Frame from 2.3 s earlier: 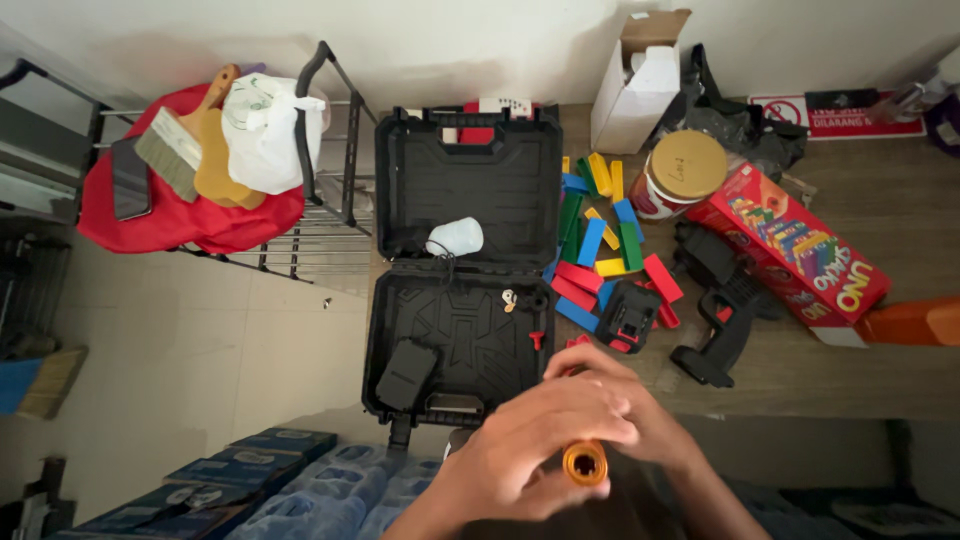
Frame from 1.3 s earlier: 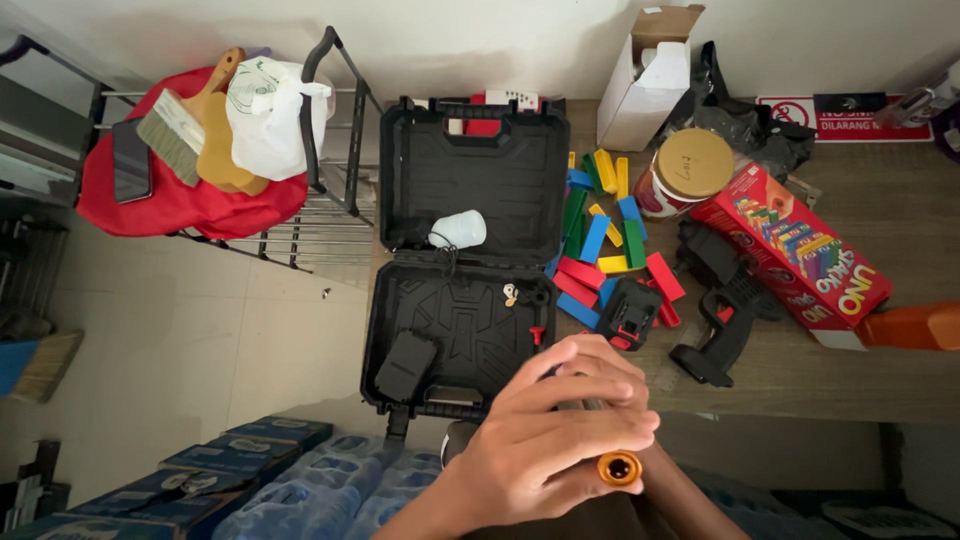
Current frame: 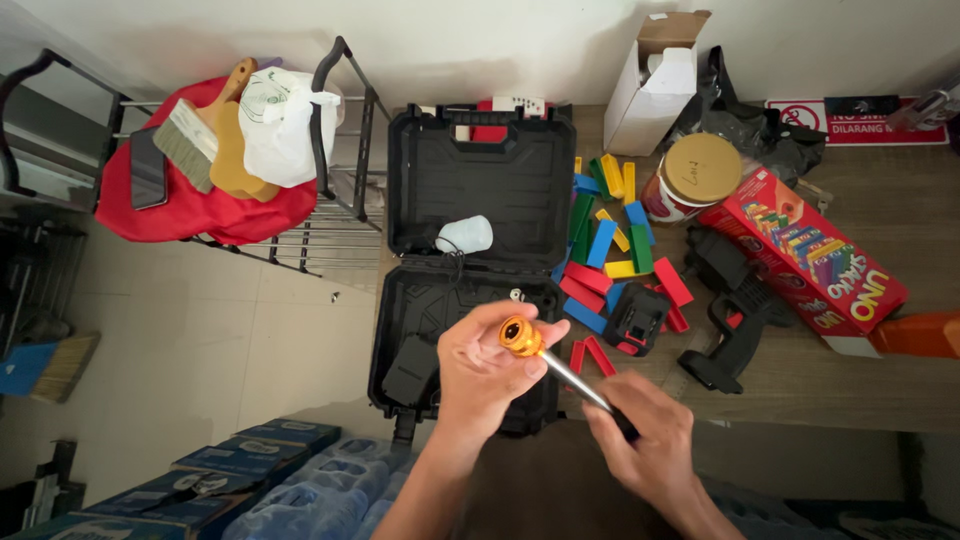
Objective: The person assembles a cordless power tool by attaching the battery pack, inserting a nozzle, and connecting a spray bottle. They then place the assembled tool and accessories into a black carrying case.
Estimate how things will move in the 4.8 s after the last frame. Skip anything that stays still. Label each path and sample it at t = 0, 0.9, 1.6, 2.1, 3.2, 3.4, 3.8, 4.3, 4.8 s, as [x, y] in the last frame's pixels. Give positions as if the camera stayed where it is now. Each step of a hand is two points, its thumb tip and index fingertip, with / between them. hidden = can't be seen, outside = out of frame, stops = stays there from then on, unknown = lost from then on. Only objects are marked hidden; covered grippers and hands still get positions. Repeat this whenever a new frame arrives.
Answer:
metal spray lance with orange tip: [567, 375] [626, 330] [653, 313] [644, 313] [611, 329] [606, 324] [606, 323] [601, 327] [593, 316]
small red nozzle: hidden [543, 332] [549, 366] [526, 363] [519, 354] stops
small white nozzle: [516, 295] [516, 295] [516, 295] [516, 295] [498, 313] [491, 326] hidden hidden hidden
small black connector cap: [539, 300] [539, 300] [539, 300] [539, 300] [539, 300] [539, 300] [539, 300] [539, 300] [535, 326]
left hand: [542, 361]/[530, 308] [538, 348]/[540, 326] [543, 381]/[551, 352] [537, 371]/[526, 359] [507, 319]/[502, 315] [495, 327]/[500, 317] [537, 330]/[531, 309] [542, 326]/[539, 301] [537, 331]/[561, 330]
right hand: [590, 406]/[594, 395] [644, 360]/[632, 375] [658, 357]/[622, 362] [622, 346]/[608, 338] [597, 367]/[589, 362] [591, 354]/[583, 348] [591, 351]/[583, 350] [590, 355]/[581, 353] [578, 347]/[567, 345]

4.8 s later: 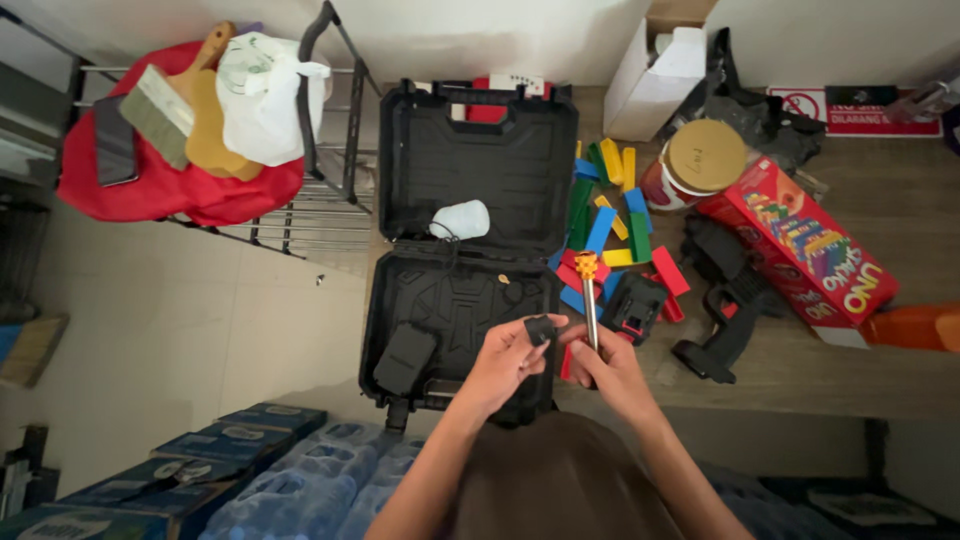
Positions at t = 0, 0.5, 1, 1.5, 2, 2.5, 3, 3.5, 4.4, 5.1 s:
metal spray lance with orange tip: [591, 312] [606, 316] [597, 369] [605, 394] [615, 432] [673, 342] [707, 357] [571, 314] [461, 326] [461, 326]
small white nozzle: hidden [521, 376] [482, 345] [508, 403] [492, 388] [476, 375] [539, 403] hidden hidden hidden
small black connector cap: [540, 328] [553, 350] [513, 335] [554, 396] [619, 462] [514, 364] [576, 385] [493, 356] hidden hidden
white spray bottle with black cap: [461, 220] [461, 220] [461, 220] [461, 220] [461, 220] [461, 220] [461, 220] [461, 220] [461, 220] [501, 196]
left hand: [536, 328]/[560, 328] [546, 366]/[547, 337] [509, 333]/[517, 319] [575, 414]/[563, 362] [640, 479]/[630, 416] [511, 366]/[515, 337] [588, 397]/[569, 364] [509, 359]/[497, 340] [484, 374]/[486, 339] [464, 370]/[469, 342]
right hand: [576, 344]/[565, 342] [570, 350]/[570, 337] [611, 388]/[609, 361] [615, 406]/[610, 379] [590, 437]/[585, 408] [667, 358]/[640, 361] [680, 355]/[662, 345] [559, 328]/[550, 324] [485, 275]/[498, 257] [478, 212]/[496, 175]

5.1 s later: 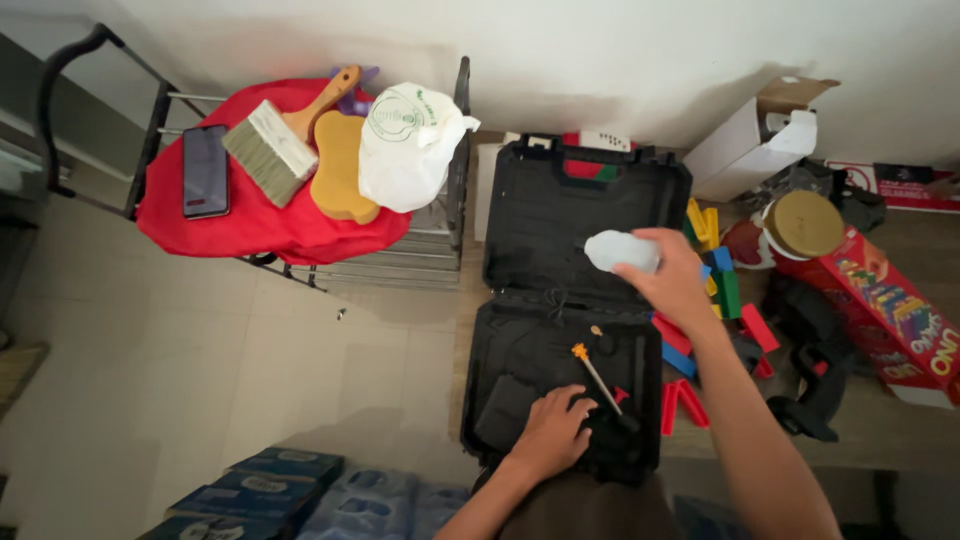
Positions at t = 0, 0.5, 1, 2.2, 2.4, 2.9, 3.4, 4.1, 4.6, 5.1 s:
white spray bottle with black cap: [619, 252] [724, 331] outside [672, 450] [661, 468] [674, 482] [688, 484] outside [680, 446] [645, 466]
left hand: [587, 430]/[591, 401] [661, 382]/[659, 331] outside [743, 534]/[693, 398] outside/[687, 438] [714, 534]/[711, 460] outside/[701, 474] outside [548, 326]/[547, 308] [522, 296]/[525, 263]
right hand: [616, 270]/[635, 235] [812, 325]/[705, 316] [843, 529]/[779, 423] [767, 449]/[686, 437] [744, 467]/[716, 422] [757, 537]/[739, 458] outside/[753, 448] outside [660, 428]/[680, 397] [631, 454]/[648, 424]

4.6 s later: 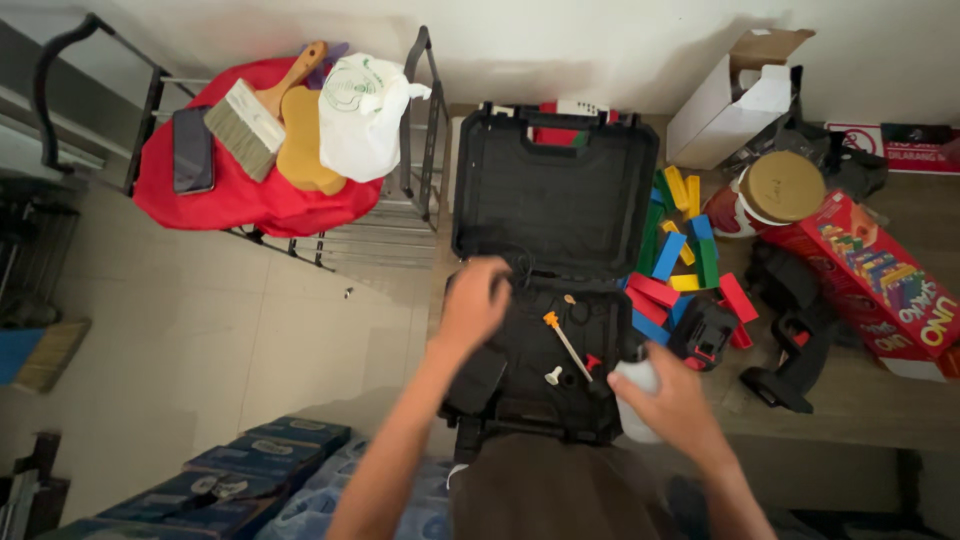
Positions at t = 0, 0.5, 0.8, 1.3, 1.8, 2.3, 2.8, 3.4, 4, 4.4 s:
white spray bottle with black cap: [638, 397] [618, 422] [621, 420] [656, 418] [666, 434] [710, 397] [677, 404] [709, 428] [651, 429] [621, 481]
black plug-in charger with cable: [486, 246] [487, 251] [505, 263] [569, 393] [586, 396] [590, 388] [605, 391] [602, 421] [601, 387] [666, 363]
left hand: [506, 281]/[505, 264] [497, 258]/[500, 227] [526, 286]/[513, 245] [559, 411]/[581, 375] [562, 405]/[590, 369] [577, 364]/[611, 340] [586, 381]/[594, 318] [559, 397]/[592, 340] [525, 270]/[617, 333] [654, 314]/[644, 305]
right hand: [608, 376]/[633, 349] [594, 407]/[617, 381] [607, 390]/[603, 379] [637, 411]/[615, 333] [668, 452]/[640, 391] [726, 378]/[713, 319] [684, 369]/[674, 332] [712, 409]/[704, 356] [625, 403]/[641, 366] [646, 424]/[625, 412]

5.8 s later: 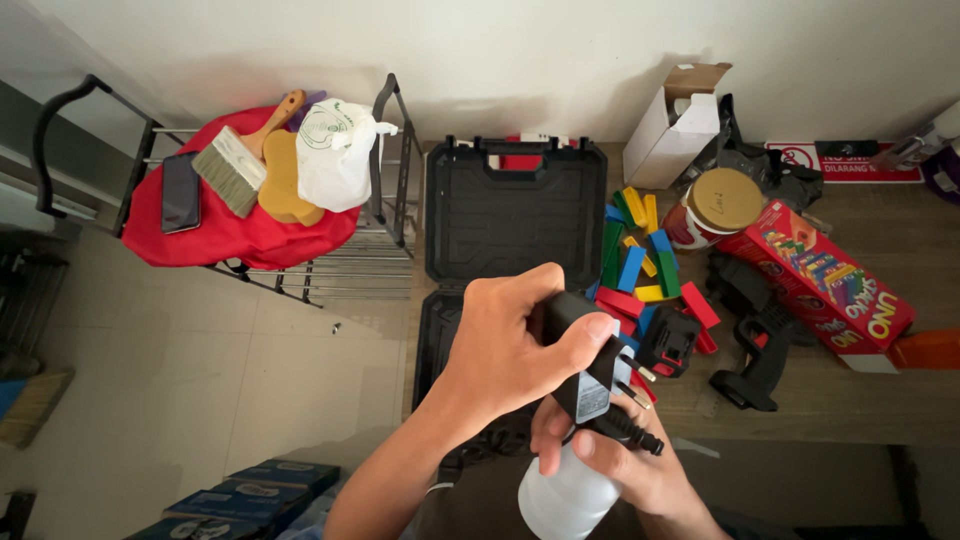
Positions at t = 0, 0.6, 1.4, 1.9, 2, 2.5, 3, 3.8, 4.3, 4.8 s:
white spray bottle with black cap: [571, 486] [575, 484] [579, 483] [580, 483] [581, 476] [653, 429] [730, 422] [609, 333] [498, 353] [553, 214]
black plug-in charger with cable: [585, 357] [579, 361] [585, 365] [583, 365] [590, 360] [565, 383] [586, 377] [604, 269] [491, 314] [508, 194]
flat black battery pack: [461, 384] [461, 384] [461, 384] [461, 384] [461, 384] [461, 384] [461, 384] [461, 384] [446, 368] [467, 261]
left hand: [604, 324]/[542, 332] [592, 330]/[536, 335] [605, 339]/[539, 346] [602, 338]/[534, 344] [599, 344]/[551, 336] [543, 422]/[557, 355] [574, 400]/[564, 352] [477, 406]/[469, 381] [486, 407]/[456, 349] [480, 314]/[479, 253]
right hand: [583, 442]/[558, 427] [605, 438]/[563, 419] [607, 434]/[566, 420] [617, 425]/[565, 407] [625, 406]/[565, 381] [595, 406]/[611, 362] [617, 399]/[634, 369] [619, 303]/[634, 293] [512, 329]/[521, 317] [528, 209]/[532, 189]

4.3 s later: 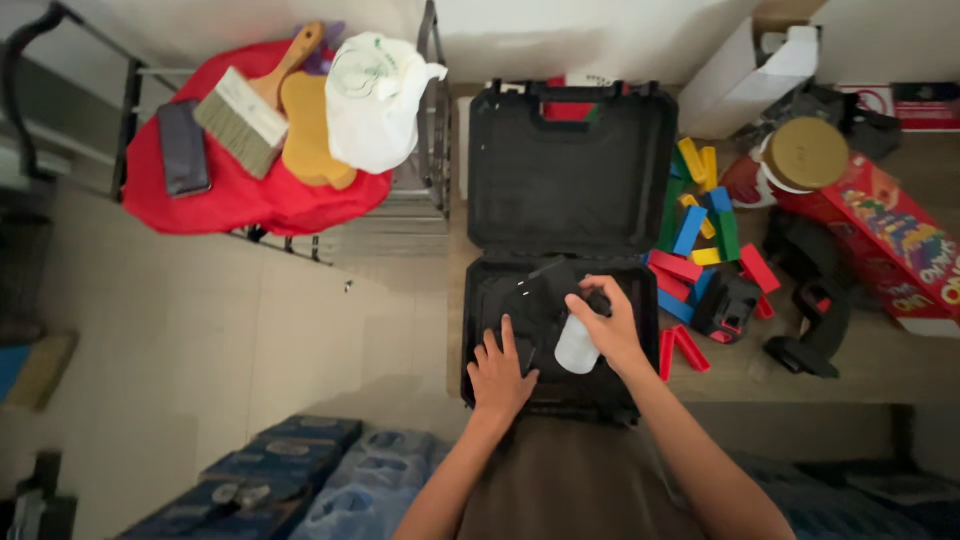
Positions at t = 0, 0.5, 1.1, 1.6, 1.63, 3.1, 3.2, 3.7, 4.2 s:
metal spray lance with orange tip: [600, 326] [600, 326] [600, 326] [600, 326] [600, 326] [570, 166] [573, 169] [573, 155] [573, 155]
small red nozzle: [622, 336] [622, 336] [622, 336] [622, 336] [622, 336] [622, 336] [622, 336] [620, 261] [619, 175]
small white nozzle: [574, 344] [574, 344] [574, 344] [574, 344] [574, 344] [545, 265] [528, 231] [488, 182] [488, 182]
white spray bottle with black cap: [581, 339] [638, 182] [619, 200] [606, 208] stops
black plug-in charger with cable: [552, 285] [569, 146] [561, 174] [563, 183] stops
flat black battery pack: [518, 354] [541, 250] [527, 202] [522, 208] [523, 207] [512, 211] stops
left hand: [536, 376]/[504, 317] [535, 282]/[537, 215] [510, 231]/[544, 175] [514, 232]/[543, 174] [514, 231]/[543, 173] [547, 265]/[553, 260] [536, 231]/[542, 221] [597, 354]/[596, 318] [592, 329]/[595, 308]
right hand: [571, 299]/[580, 285] [590, 160]/[595, 136] [574, 178]/[581, 164] [620, 180]/[631, 152] [620, 203]/[630, 183] [599, 165]/[593, 162] [602, 178]/[603, 167] [611, 333]/[603, 325] [622, 175]/[617, 165]

